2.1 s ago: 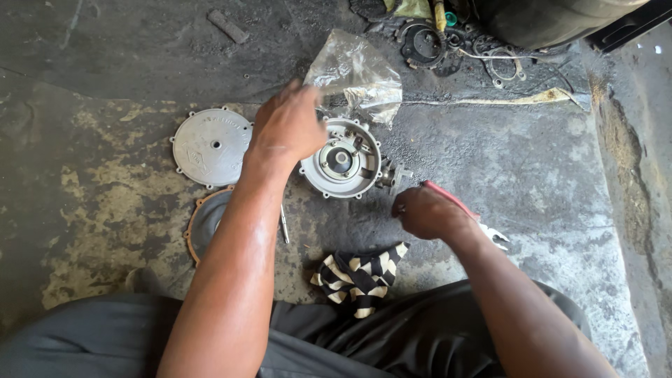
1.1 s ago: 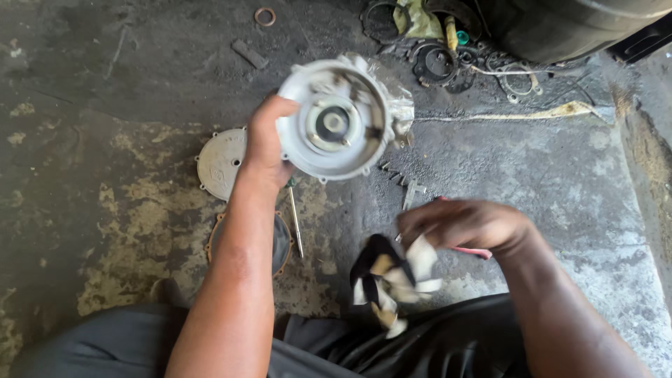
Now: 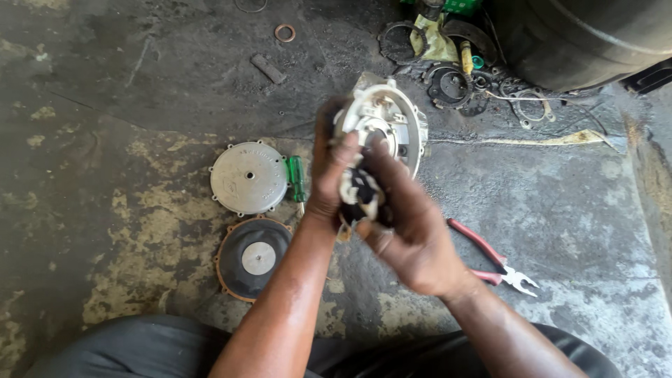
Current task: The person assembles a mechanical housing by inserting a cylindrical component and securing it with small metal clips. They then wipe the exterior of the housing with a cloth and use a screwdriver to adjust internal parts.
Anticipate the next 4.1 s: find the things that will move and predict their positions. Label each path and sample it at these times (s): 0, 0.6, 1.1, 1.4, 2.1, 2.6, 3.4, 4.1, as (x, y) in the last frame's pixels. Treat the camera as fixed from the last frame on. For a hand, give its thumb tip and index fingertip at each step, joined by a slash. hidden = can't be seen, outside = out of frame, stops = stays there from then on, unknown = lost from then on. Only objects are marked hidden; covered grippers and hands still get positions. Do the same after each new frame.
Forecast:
round aluminum housing: (382, 136) (394, 129) (386, 172) (382, 180) (389, 180) (398, 175) (394, 174) (391, 179)
black and cream striped cloth: (363, 194) (385, 177) (418, 152) (414, 164) (405, 188) (403, 189) (405, 168) (406, 165)
left hand: (350, 142)/(350, 104) (375, 155)/(367, 106) (361, 154)/(372, 114) (372, 151)/(377, 132) (375, 153)/(384, 125) (390, 162)/(394, 129) (375, 156)/(384, 118) (375, 161)/(388, 125)
right hand: (361, 216)/(353, 177) (391, 194)/(424, 118) (434, 176)/(426, 142) (388, 197)/(371, 183) (408, 166)/(411, 140) (408, 176)/(427, 160) (416, 177)/(418, 133) (404, 180)/(418, 135)

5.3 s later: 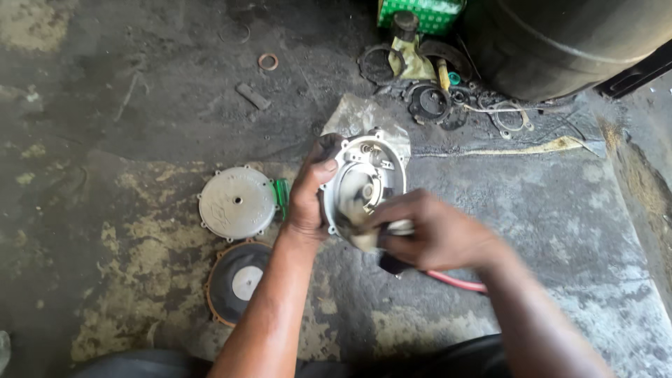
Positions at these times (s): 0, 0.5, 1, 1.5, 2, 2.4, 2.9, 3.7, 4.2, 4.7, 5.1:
round aluminum housing: (363, 189) (365, 176) (375, 188) (376, 185) (364, 181) (372, 217) (363, 217) (372, 207) (356, 168) (349, 149) (354, 158)
black and cream striped cloth: (378, 233) (385, 174) (417, 164) (412, 177) (427, 209) (419, 219) (407, 213) (421, 196) (420, 166) (483, 125) (389, 157)
left hand: (329, 164)/(346, 138) (332, 152)/(343, 127) (355, 158)/(369, 126) (349, 163)/(363, 131) (323, 158)/(340, 129) (359, 182)/(381, 161) (356, 185)/(379, 162) (349, 175)/(366, 151) (272, 145)/(324, 118) (282, 127)/(338, 110) (305, 128)/(349, 116)
right hand: (387, 245)/(363, 232) (383, 187)/(380, 137) (422, 154)/(423, 132) (409, 156)/(417, 140) (431, 171)/(430, 165) (396, 171)/(419, 165) (401, 168)/(417, 163) (420, 166)/(432, 159) (407, 153)/(413, 141) (514, 109)/(508, 88) (393, 197)/(385, 129)

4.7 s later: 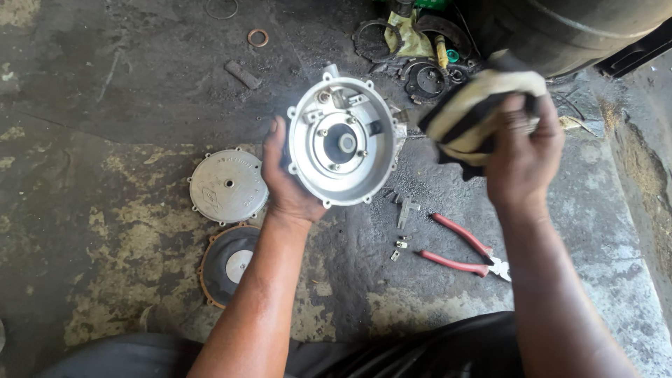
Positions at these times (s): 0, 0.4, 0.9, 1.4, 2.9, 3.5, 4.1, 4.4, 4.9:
round aluminum housing: (342, 141) (348, 150) (331, 148) (322, 142) (326, 140) (353, 155) (354, 156) (358, 159) (360, 159)
black and cream striped cloth: (479, 116) (384, 149) (355, 213) (354, 222) (414, 188) (405, 174) (384, 166) (394, 162) (398, 166)
left hand: (273, 119)/(331, 101) (297, 120)/(343, 107) (280, 117)/(317, 120) (268, 138)/(290, 130) (266, 121)/(311, 113) (298, 125)/(336, 120) (312, 132)/(349, 116) (308, 136)/(349, 127) (307, 129)/(349, 129)
right hand: (509, 99)/(504, 77) (388, 189)/(379, 120) (373, 169)/(368, 143) (363, 189)/(349, 164) (372, 182)/(369, 165) (386, 175)/(398, 160) (375, 188)/(381, 147) (379, 170)/(384, 134) (368, 178)/(389, 151)

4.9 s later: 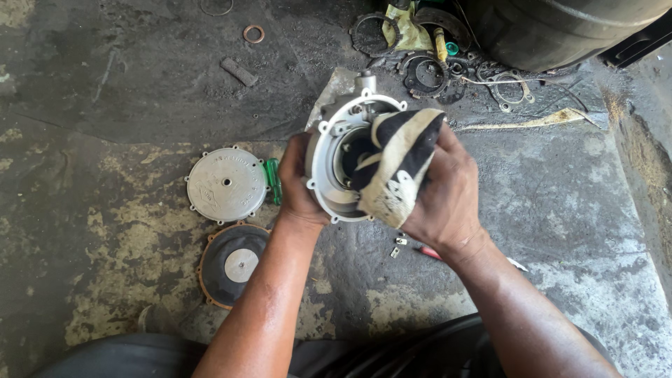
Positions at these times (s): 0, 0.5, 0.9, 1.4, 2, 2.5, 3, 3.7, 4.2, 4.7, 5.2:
round aluminum housing: (358, 158) (372, 166) (355, 160) (345, 147) (265, 125) (332, 146) (313, 135) (341, 155) (349, 147) (364, 152) (348, 152)
black and cream striped cloth: (397, 166) (389, 168) (448, 170) (428, 191) (402, 163) (454, 130) (340, 178) (362, 182) (384, 155) (386, 169) (391, 148)
left hand: (304, 128)/(347, 127) (338, 137)/(378, 125) (310, 132)/(345, 136) (289, 123)/(332, 115) (214, 118)/(245, 101) (261, 136)/(285, 125) (268, 136)/(284, 123) (295, 134)/(335, 115) (285, 133)/(323, 125) (331, 137)/(364, 122) (288, 137)/(320, 126)
right hand: (366, 178)/(387, 150) (371, 167)/(374, 155) (420, 177)/(424, 145) (450, 142)/(427, 145) (452, 129)/(427, 119) (495, 112)/(469, 101) (352, 219)/(349, 165) (363, 197)/(369, 138) (385, 164)/(379, 148) (409, 156)/(399, 125) (392, 158)/(394, 142)

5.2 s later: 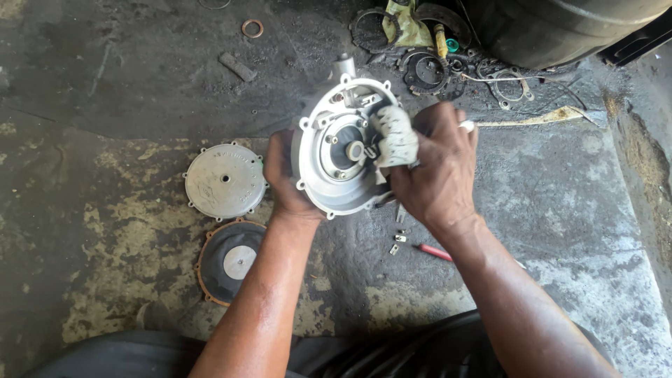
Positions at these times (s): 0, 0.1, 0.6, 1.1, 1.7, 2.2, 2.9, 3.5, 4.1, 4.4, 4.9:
round aluminum housing: (349, 146) (344, 146) (370, 155) (379, 169) (367, 153) (346, 142) (310, 142) (343, 187) (341, 199) (348, 198) (348, 198)
black and cream striped cloth: (393, 142) (401, 145) (375, 165) (379, 175) (433, 175) (349, 238) (334, 327) stops
green-handled screwdriver: (276, 192) (276, 192) (276, 192) (276, 192) (276, 192) (276, 192) (276, 192) (276, 192) (276, 192) (276, 192) (283, 210)
left hand: (287, 130)/(320, 119) (282, 129)/(314, 120) (323, 126)/(367, 115) (337, 137)/(378, 123) (311, 124)/(351, 124) (283, 134)/(317, 116) (258, 126)/(298, 106) (300, 165)/(315, 154) (296, 191)/(294, 194) (277, 120)/(269, 113) (270, 107)/(267, 108)
right hand: (393, 152)/(396, 136) (399, 144)/(402, 131) (373, 178)/(374, 142) (383, 160)/(383, 145) (459, 117)/(466, 101) (371, 184)/(368, 160) (360, 267)/(356, 262) (383, 179)/(386, 180) (376, 178)/(395, 156) (310, 233)/(315, 232) (305, 245)/(313, 207)

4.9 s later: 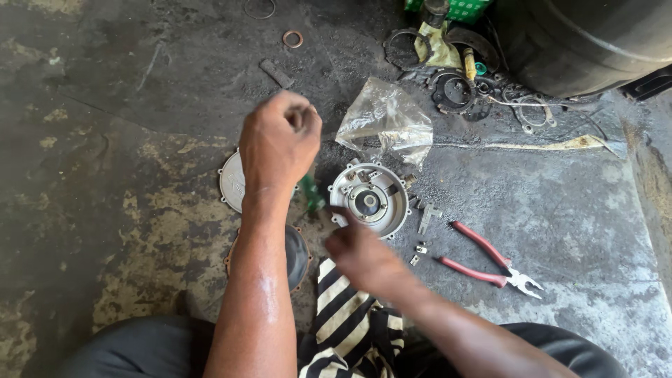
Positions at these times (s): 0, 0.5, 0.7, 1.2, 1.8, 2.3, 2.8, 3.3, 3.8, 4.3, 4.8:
green-handled screwdriver: (318, 206) (447, 147) (452, 143) (430, 164) (430, 165) (437, 167) (437, 164) (430, 165) (440, 164) (436, 168) (433, 166)
left hand: (312, 110)/(307, 110) (401, 198)/(404, 183) (397, 196)/(397, 193) (389, 201)/(392, 196) (389, 201)/(395, 200) (417, 192)/(405, 188) (419, 195)/(405, 189) (411, 193)/(398, 187) (415, 194)/(402, 192) stops
right hand: (330, 243)/(338, 208) (402, 186)/(403, 173) (436, 148)/(445, 115) (409, 177)/(422, 117) (418, 172)/(414, 137) (424, 169)/(418, 136) (413, 165)/(419, 123) (415, 169)/(415, 140) (417, 179)/(417, 135) (432, 174)/(419, 140) (412, 171)/(410, 140)

